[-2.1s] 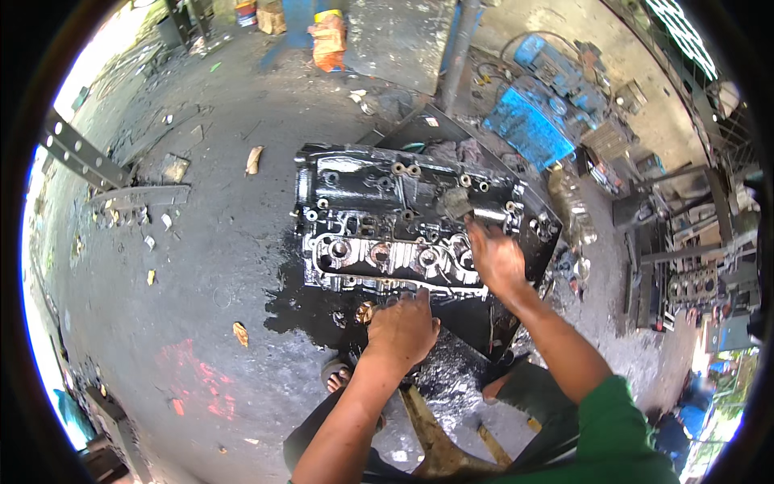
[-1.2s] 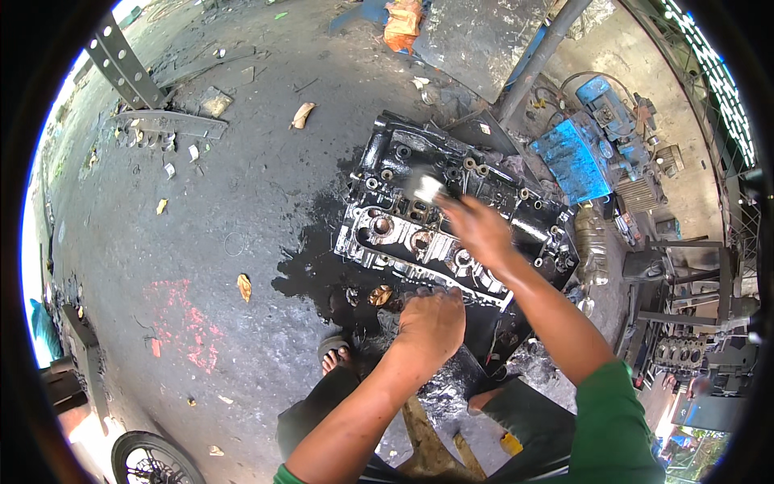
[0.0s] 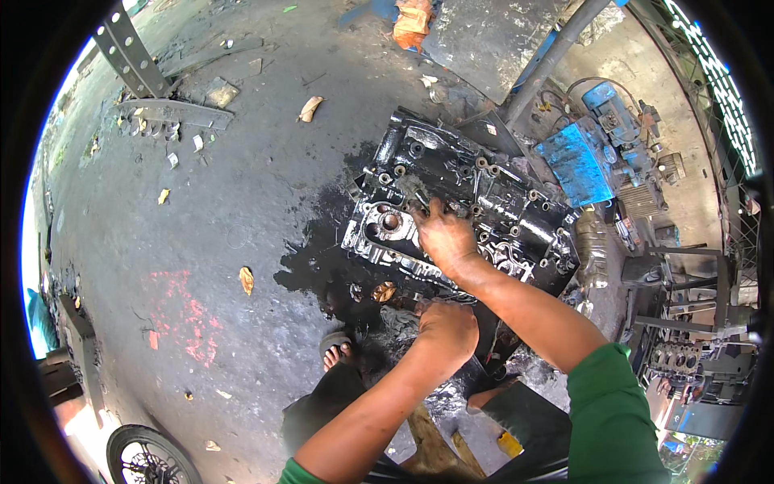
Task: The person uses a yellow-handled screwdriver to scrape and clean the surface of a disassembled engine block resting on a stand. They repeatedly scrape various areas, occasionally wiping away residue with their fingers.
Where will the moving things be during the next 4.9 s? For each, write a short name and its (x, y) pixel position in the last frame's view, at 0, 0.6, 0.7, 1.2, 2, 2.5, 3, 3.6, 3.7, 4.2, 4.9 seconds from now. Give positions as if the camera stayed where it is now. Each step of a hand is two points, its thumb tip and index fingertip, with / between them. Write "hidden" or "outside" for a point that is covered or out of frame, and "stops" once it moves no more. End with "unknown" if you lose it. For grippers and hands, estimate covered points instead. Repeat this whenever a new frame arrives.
dirty paintbrush: (416, 197) (464, 198) (474, 168) (431, 142) (422, 140) (428, 143) (426, 142) (424, 140) (421, 140) (405, 138) (390, 156)
left hand: (463, 330)/(456, 323) (459, 327)/(452, 314) (460, 329)/(452, 311) (462, 327)/(453, 306) (465, 318)/(460, 308) (460, 312)/(456, 302) (461, 325)/(459, 312) (482, 320)/(480, 309) (484, 326)/(483, 316) (504, 332)/(504, 320) (477, 338)/(473, 334)
right hand: (437, 228)/(420, 205) (485, 223)/(477, 196) (487, 194)/(487, 166) (459, 161)/(445, 151) (461, 172)/(430, 146) (454, 163)/(432, 151) (405, 162)/(405, 161) (439, 164)/(438, 156) (427, 172)/(425, 169) (418, 162)/(419, 143) (425, 181)/(398, 159)

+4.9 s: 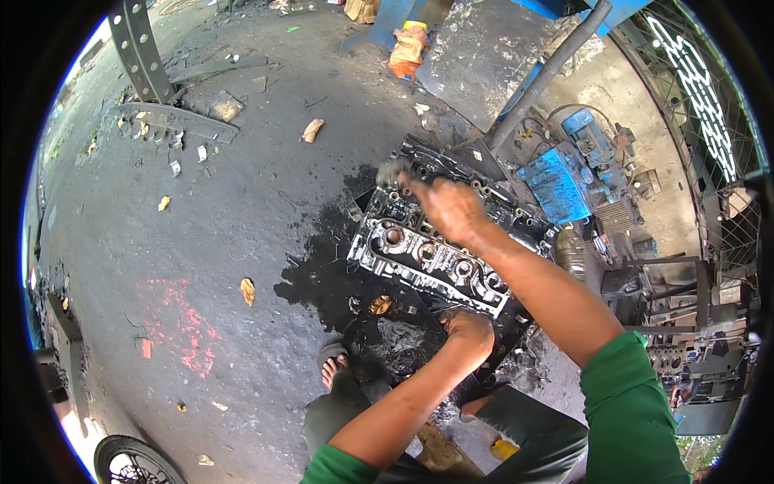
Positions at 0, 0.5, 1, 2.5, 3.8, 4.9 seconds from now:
dirty paintbrush: (399, 177) (405, 172) (387, 189) (399, 200) (365, 233) (369, 218)
left hand: (473, 340)/(469, 337) (472, 339)/(469, 331) (467, 341)/(465, 332) (483, 345)/(488, 322) (458, 386)/(465, 370) (437, 385)/(439, 367)
right hand: (429, 199)/(405, 179) (417, 193)/(417, 179) (401, 194)/(398, 188) (409, 232)/(401, 201) (372, 246)/(372, 255) (370, 236)/(372, 243)

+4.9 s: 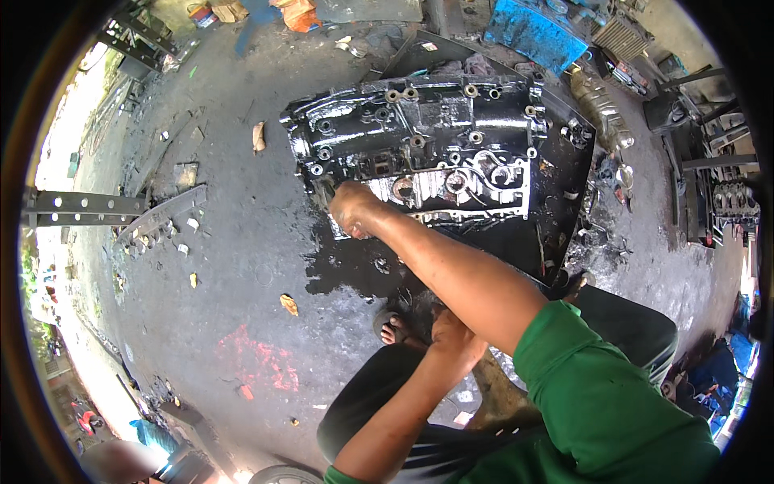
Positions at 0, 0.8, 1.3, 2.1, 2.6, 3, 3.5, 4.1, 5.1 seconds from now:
dirty paintbrush: (327, 194) (333, 183) (477, 269) (518, 259) hidden hidden hidden hidden hidden
yellow-handled screwdriver: hidden hidden hidden (502, 195) (515, 190) (531, 228) (441, 195) (403, 191) (415, 193)
left hand: (478, 326)/(477, 304) (471, 319)/(474, 305) (315, 212)/(281, 201) (277, 186)/(254, 181) (372, 261)/(346, 233) (433, 256)/(405, 245) (418, 188)/(451, 184) (387, 183)/(399, 173) (396, 183)/(408, 182)
right hand: (334, 212)/(337, 219) (338, 203)/(341, 212) (496, 282)/(495, 280) (534, 256)/(544, 252) (514, 211)/(517, 198) (541, 235)/(540, 225) (473, 231)/(452, 198) (417, 234)/(408, 206) (419, 225)/(407, 211)

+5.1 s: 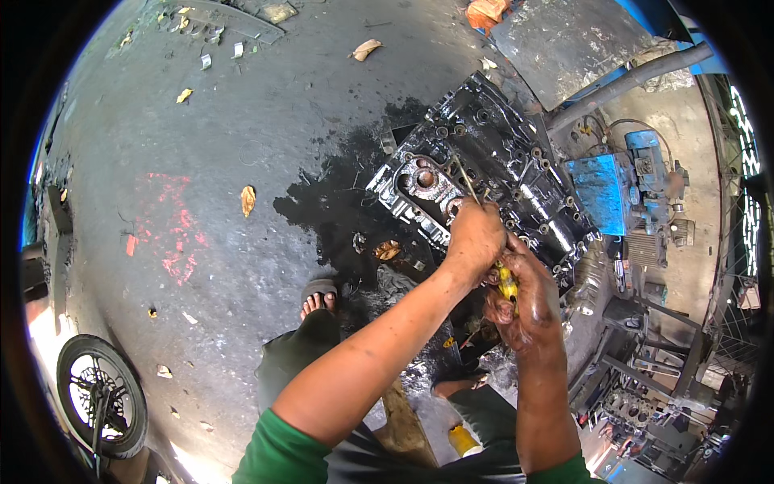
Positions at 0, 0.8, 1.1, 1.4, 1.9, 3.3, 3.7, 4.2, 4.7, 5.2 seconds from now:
yellow-handled screwdriver: (486, 224) (482, 219) (483, 224) (486, 218) (483, 226) (485, 224) (485, 230) (465, 214) (470, 244) (447, 228)
left hand: (489, 205)/(485, 211) (481, 196)/(476, 205) (481, 201)/(472, 206) (486, 198)/(475, 204) (480, 203)/(469, 209) (483, 199)/(482, 209) (483, 201)/(483, 211) (470, 185)/(471, 197) (485, 211)/(481, 220) (472, 202)/(474, 204)
right hand: (508, 256)/(493, 235) (511, 252)/(491, 229) (511, 255)/(492, 232) (516, 258)/(493, 234) (509, 258)/(487, 240) (511, 252)/(490, 231) (513, 257)/(492, 234) (491, 229)/(472, 211) (505, 261)/(484, 241) (488, 255)/(472, 230)

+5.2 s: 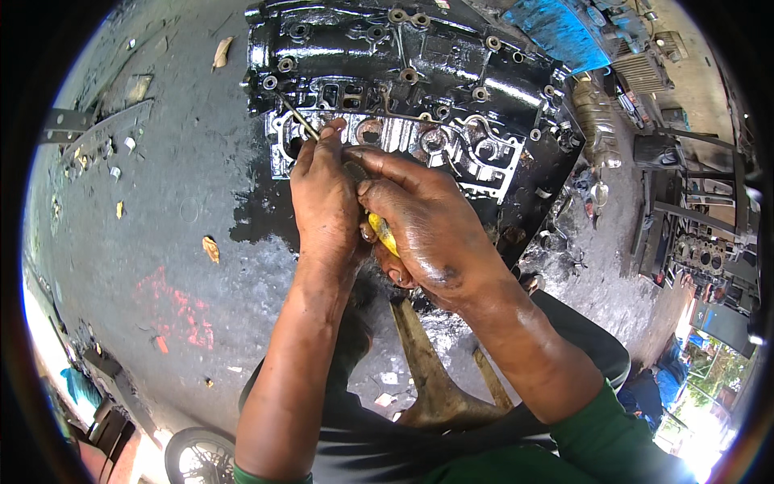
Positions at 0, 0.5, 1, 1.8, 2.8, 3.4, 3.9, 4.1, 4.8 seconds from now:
yellow-handled screwdriver: (341, 173) (312, 145) (331, 166) (356, 165) (327, 167) (355, 154) (368, 141) (368, 141) (360, 147)
left hand: (329, 133)/(349, 128) (315, 130)/(330, 124) (324, 138)/(342, 130) (334, 127)/(357, 136) (311, 124)/(336, 126) (330, 122)/(363, 115) (359, 123)/(387, 126) (361, 126)/(384, 136) (348, 135)/(368, 142)
right hand: (367, 189)/(345, 166) (329, 170)/(310, 156) (357, 191)/(333, 170) (384, 183)/(361, 165) (347, 185)/(328, 168) (369, 181)/(370, 147) (408, 175)/(392, 154) (418, 175)/(398, 158) (420, 181)/(393, 168)

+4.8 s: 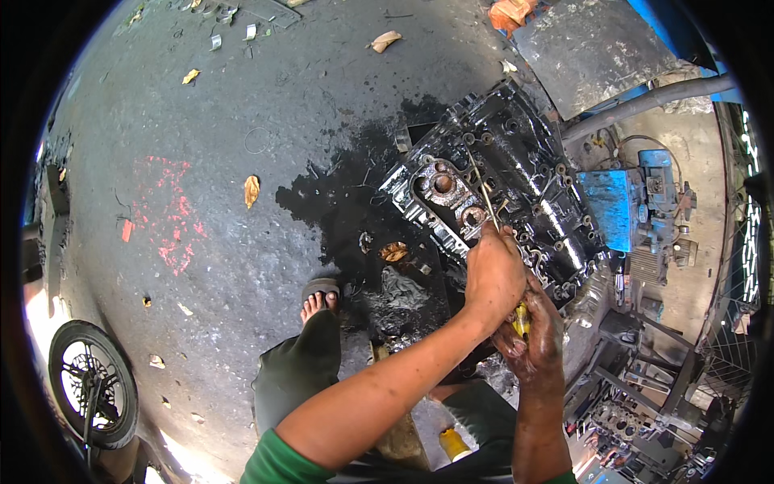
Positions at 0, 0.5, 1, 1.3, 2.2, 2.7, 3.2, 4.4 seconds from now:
yellow-handled screwdriver: (499, 238) (491, 191) (502, 232) (500, 234) (495, 232) (500, 239) (491, 234) (481, 232)
left hand: (503, 228)/(497, 236) (496, 185)/(491, 198) (507, 223)/(503, 238) (505, 222)/(502, 235) (497, 221)/(484, 228) (503, 223)/(489, 231) (495, 225)/(485, 229) (490, 234)/(477, 235)
right hand: (529, 287)/(508, 265) (523, 257)/(494, 230) (533, 282)/(512, 263) (531, 283)/(511, 261) (521, 267)/(507, 267) (522, 281)/(506, 263) (512, 275)/(496, 267) (498, 283)/(486, 275)

